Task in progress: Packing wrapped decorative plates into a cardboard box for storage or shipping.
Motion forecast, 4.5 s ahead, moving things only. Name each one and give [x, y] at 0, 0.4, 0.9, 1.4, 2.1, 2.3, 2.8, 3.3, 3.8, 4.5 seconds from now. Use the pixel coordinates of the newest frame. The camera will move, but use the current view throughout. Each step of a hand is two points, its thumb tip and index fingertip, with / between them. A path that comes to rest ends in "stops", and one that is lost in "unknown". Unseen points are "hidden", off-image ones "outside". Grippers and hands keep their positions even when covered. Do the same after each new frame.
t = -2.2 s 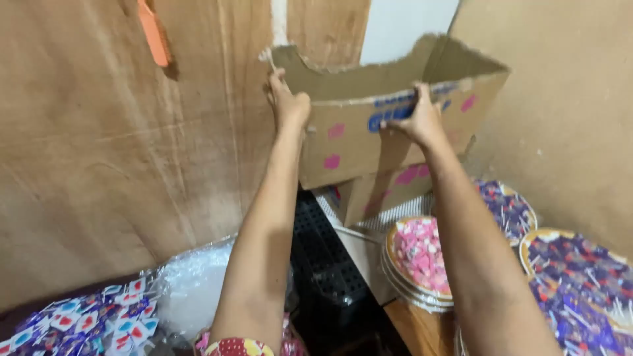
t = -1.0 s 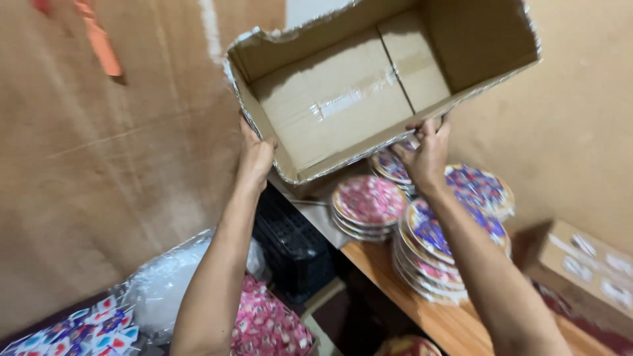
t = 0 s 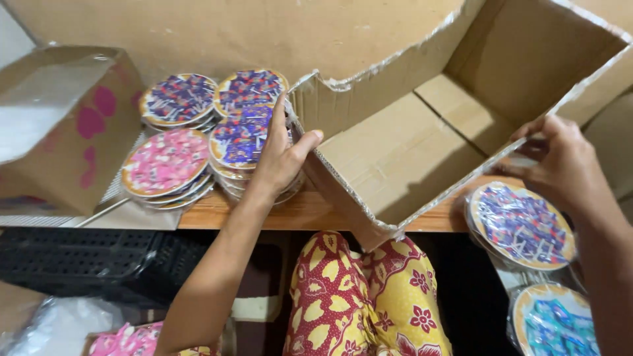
open cardboard box with taped edges: [435, 124] [427, 171] [416, 187] [405, 205] [454, 139] [467, 161] [447, 202] [431, 113] [446, 86] [441, 125]
left hand: [317, 136]/[287, 91] [321, 153]/[301, 117] [316, 179]/[299, 143] [332, 239]/[319, 205] [327, 128]/[317, 107] [343, 117]/[329, 97] [364, 132]/[355, 113] [315, 105]/[303, 96] [400, 154]/[354, 159] [412, 191]/[399, 188]
right hand: [500, 173]/[520, 144] [485, 209]/[503, 177] [494, 222]/[504, 191] [512, 209]/[510, 177] [524, 188]/[548, 154] [577, 183]/[583, 146] [571, 195]/[559, 163] [617, 188]/[605, 189] [609, 148]/[627, 119] [535, 261]/[503, 270]

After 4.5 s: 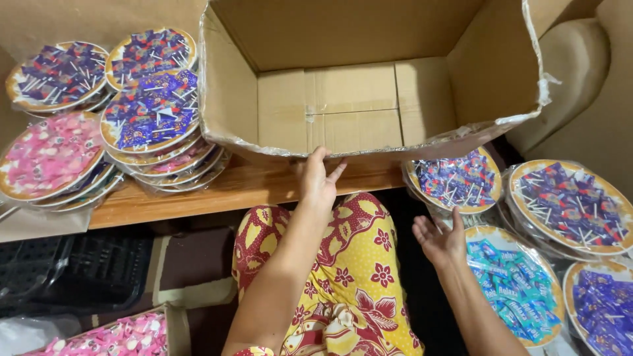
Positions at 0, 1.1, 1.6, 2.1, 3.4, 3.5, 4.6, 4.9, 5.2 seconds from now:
open cardboard box with taped edges: [366, 79] [355, 85] [354, 100] [349, 107] stops
wrapped plate of purple-red lollipops: [455, 178] [449, 202] [485, 234] [495, 226] [364, 91] [359, 93] [262, 101] [257, 107] [256, 106]
wrapped plate of blue-violet lollipops: hidden [445, 212] [484, 221] [494, 219] [380, 136] [379, 134] [385, 113] [378, 109] [367, 112]
left hand: [331, 154]/[321, 152] [332, 149]/[314, 156] [331, 159]/[306, 169] [325, 159]/[281, 145] [344, 130]/[368, 110] [357, 132]/[364, 121] [253, 86]/[252, 87] [248, 91]/[238, 62] [243, 86]/[247, 84]
right hand: [458, 206]/[435, 218] [460, 225]/[473, 230] [506, 251]/[510, 245] [532, 259]/[543, 240] [424, 78]/[416, 87] [406, 76]/[417, 82] [404, 100]/[404, 76] [393, 98]/[393, 71] [380, 93]/[376, 67]

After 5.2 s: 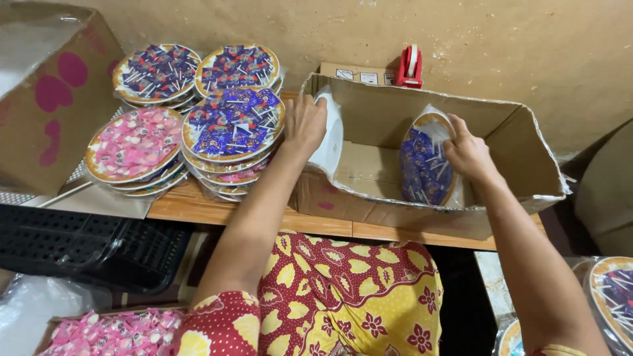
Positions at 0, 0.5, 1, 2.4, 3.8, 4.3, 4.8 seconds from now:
wrapped plate of purple-red lollipops: [328, 136] [320, 133] [316, 131] [306, 139] [311, 143] [316, 146] [317, 125]
wrapped plate of blue-violet lollipops: [429, 160] [360, 140] [345, 138] [328, 139] [330, 142] [331, 146] [333, 130]
left hand: [313, 110]/[318, 109] [312, 111]/[317, 109] [313, 112]/[319, 106] [319, 116]/[314, 96] [329, 126]/[322, 111] [338, 123]/[327, 101] [423, 151]/[420, 121]
right hand: [447, 145]/[449, 119] [371, 118]/[380, 102] [336, 116]/[353, 110] [320, 142]/[342, 133] [326, 146]/[345, 143] [344, 153]/[353, 150] [469, 185]/[467, 170]

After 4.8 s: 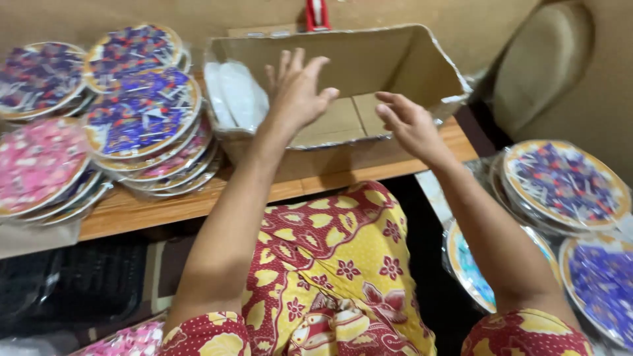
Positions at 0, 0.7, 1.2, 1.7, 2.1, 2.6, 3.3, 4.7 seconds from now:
wrapped plate of teal candies: [485, 265] [524, 264] [518, 266] [496, 257] [505, 254] [499, 240] [497, 243] [495, 254]
left hand: [335, 90]/[325, 61] [472, 245]/[486, 225] [447, 243]/[468, 210] [442, 232]/[439, 216] [452, 234]/[442, 209] [448, 225]/[444, 202] [445, 229]/[446, 209] [463, 285]/[465, 245]
right hand: [381, 110]/[378, 97] [556, 245]/[559, 243] [544, 283]/[557, 276] [534, 268]/[539, 272] [553, 255]/[554, 267] [553, 235]/[554, 241] [551, 243]/[545, 241] [545, 263]/[537, 267]

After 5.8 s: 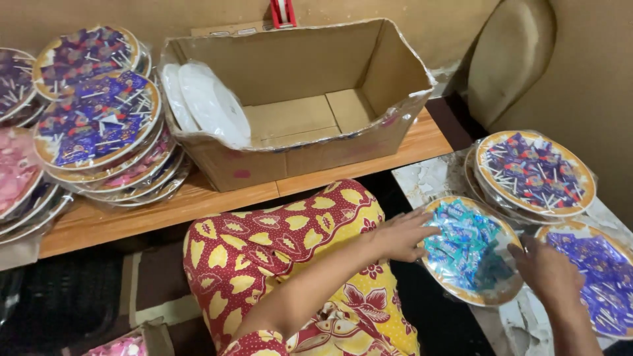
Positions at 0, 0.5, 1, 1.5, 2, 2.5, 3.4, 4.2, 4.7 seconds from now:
wrapped plate of purple-red lollipops: [177, 99] [177, 99] [189, 108] [212, 103] [230, 101] [180, 109] [189, 109] [186, 101] [186, 101]
wrapped plate of blue-violet lollipops: [215, 106] [215, 106] [206, 101] [245, 96] [251, 95] [203, 99] [211, 106] [216, 105] [216, 105]
wrapped plate of purple-red lollipops: [534, 172] [534, 172] [534, 172] [534, 172] [534, 172] [534, 172] [534, 172] [534, 172] [516, 177]
left hand: [420, 253]/[439, 231] [208, 86]/[215, 68] [184, 99]/[185, 78] [213, 86]/[209, 70] [242, 84]/[230, 73] [201, 90]/[196, 70] [210, 95]/[198, 78] [439, 122]/[448, 87] [498, 180]/[489, 152]
right hand: [511, 251]/[524, 241] [325, 123]/[325, 111] [204, 134]/[200, 88] [250, 95]/[239, 63] [253, 96]/[244, 65] [210, 128]/[208, 81] [215, 135]/[218, 85] [488, 120]/[491, 112] [584, 188]/[607, 183]

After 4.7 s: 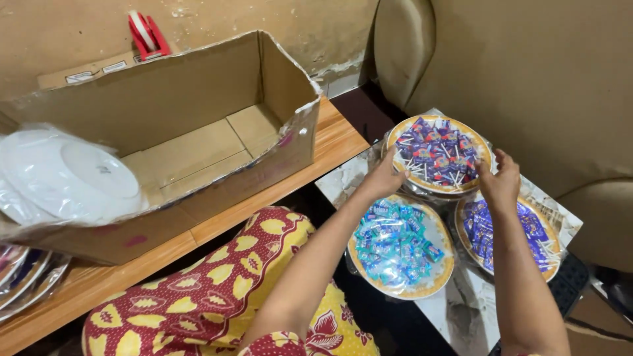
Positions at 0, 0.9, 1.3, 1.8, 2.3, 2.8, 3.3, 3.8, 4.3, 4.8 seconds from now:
wrapped plate of purple-red lollipops: [438, 153] [445, 148] [440, 117] [358, 73] [244, 106] [202, 127] [186, 144] [171, 156] [164, 154] [164, 158]
left hand: [404, 174]/[391, 147] [411, 174]/[395, 163] [387, 157]/[370, 121] [317, 97]/[301, 74] [210, 80]/[206, 60] [162, 116]/[170, 100] [122, 101]/[112, 88] [78, 133]/[82, 128] [76, 138]/[72, 127] [93, 141]/[86, 133]
right hand: [479, 162]/[497, 153] [492, 156]/[499, 153] [488, 129]/[492, 118] [384, 73]/[384, 59] [220, 85]/[229, 79] [161, 97]/[172, 91] [92, 109]/[109, 107] [80, 196]/[106, 142] [87, 208]/[93, 141] [90, 210]/[91, 143]

